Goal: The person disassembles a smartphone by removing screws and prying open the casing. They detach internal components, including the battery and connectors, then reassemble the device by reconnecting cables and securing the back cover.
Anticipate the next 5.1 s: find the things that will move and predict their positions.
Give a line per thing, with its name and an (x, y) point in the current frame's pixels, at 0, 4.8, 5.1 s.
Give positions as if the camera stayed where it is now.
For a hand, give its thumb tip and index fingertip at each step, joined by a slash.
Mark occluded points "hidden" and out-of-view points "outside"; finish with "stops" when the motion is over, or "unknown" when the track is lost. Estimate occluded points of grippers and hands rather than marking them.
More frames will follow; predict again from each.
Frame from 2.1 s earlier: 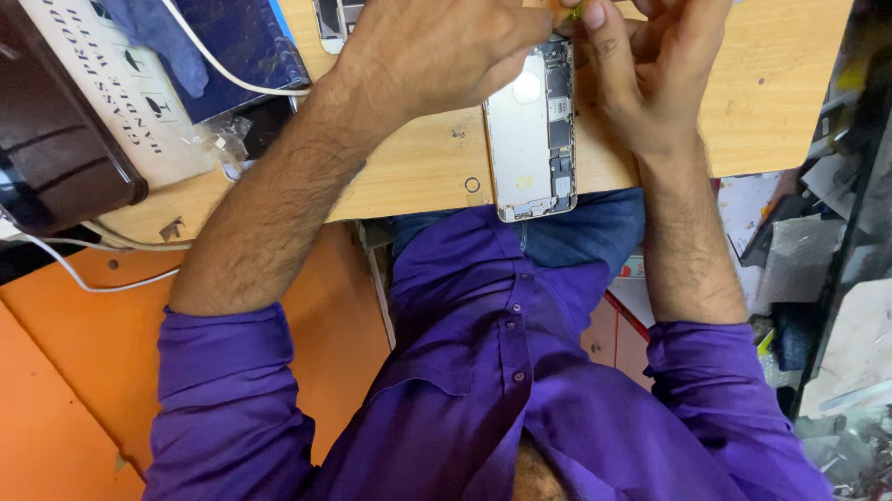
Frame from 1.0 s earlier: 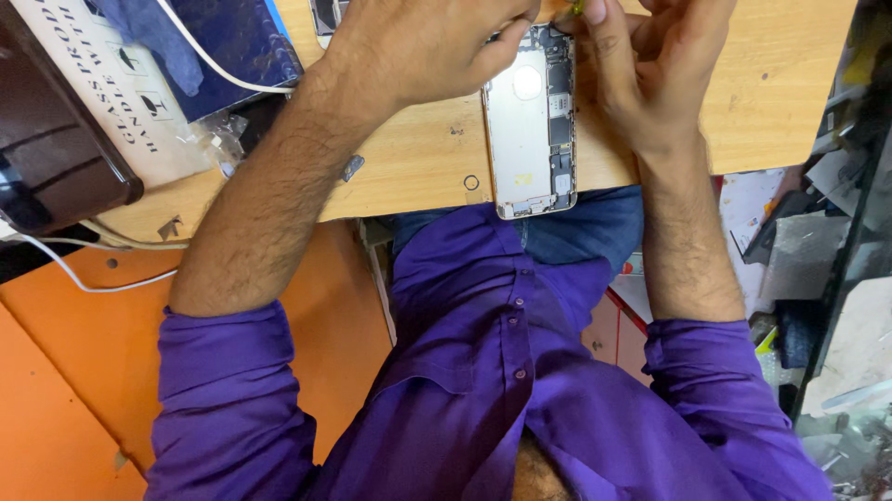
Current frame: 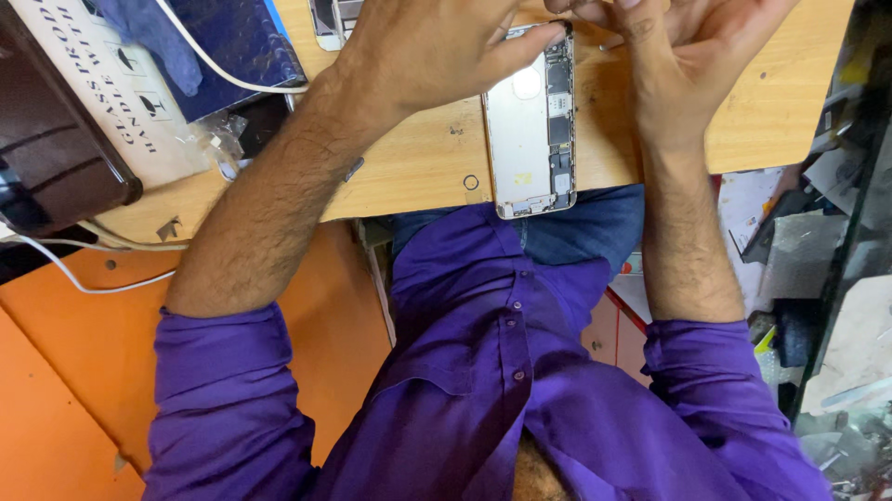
left hand: (543, 40)/(526, 9) (500, 27)/(498, 16) (507, 28)/(496, 16)

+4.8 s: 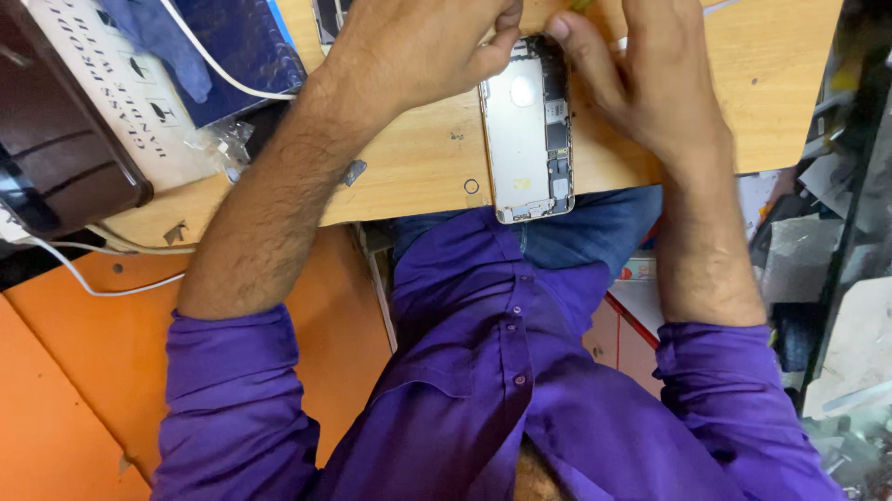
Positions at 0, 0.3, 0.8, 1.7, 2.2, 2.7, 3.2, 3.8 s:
opened smartphone body: (527, 129) (533, 132) (552, 135) stops
smartphone screen assembly: (330, 19) (330, 19) (330, 19) outside outside outside outside outside
metal tweezers: (714, 10) (714, 10) (714, 10) (714, 10) (714, 10) (714, 10) (714, 10) (642, 51)
left hand: (501, 34)/(498, 23) (507, 34)/(497, 23) (518, 35)/(510, 23) outside outside outside outside (562, 19)/outside

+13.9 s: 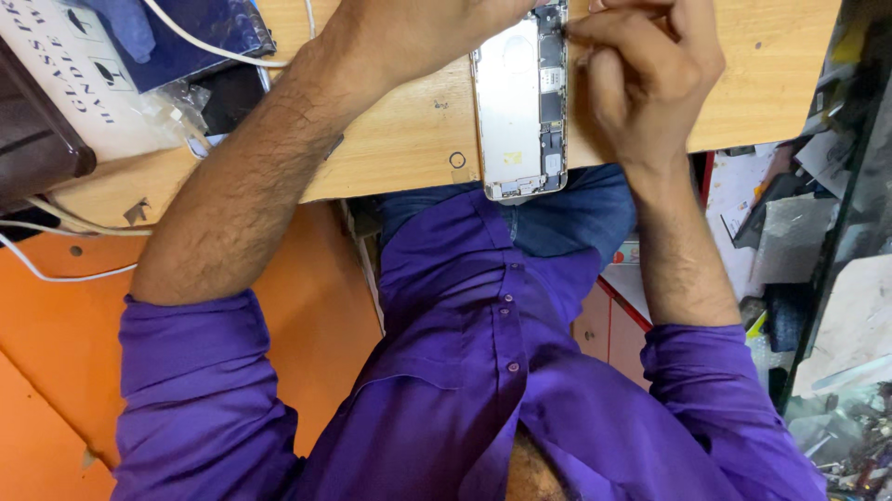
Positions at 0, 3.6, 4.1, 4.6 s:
metal tweezers: (592, 15) hidden (726, 3) (726, 3)
right hand: (614, 41)/(587, 21) (543, 75)/outside (545, 46)/outside (539, 36)/outside

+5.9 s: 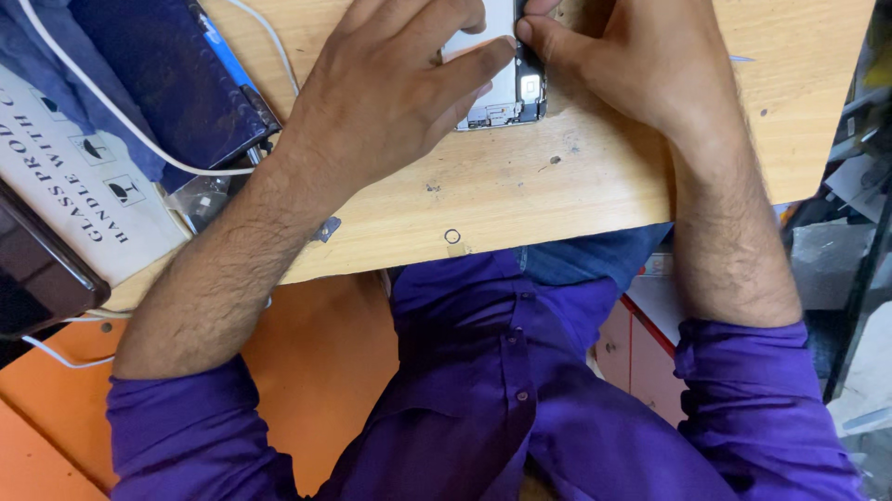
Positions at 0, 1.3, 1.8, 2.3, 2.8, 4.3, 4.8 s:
right hand: (537, 31)/(563, 7) (532, 34)/(533, 18) (532, 33)/(567, 20) (536, 33)/(556, 12) (533, 28)/(558, 13) unknown

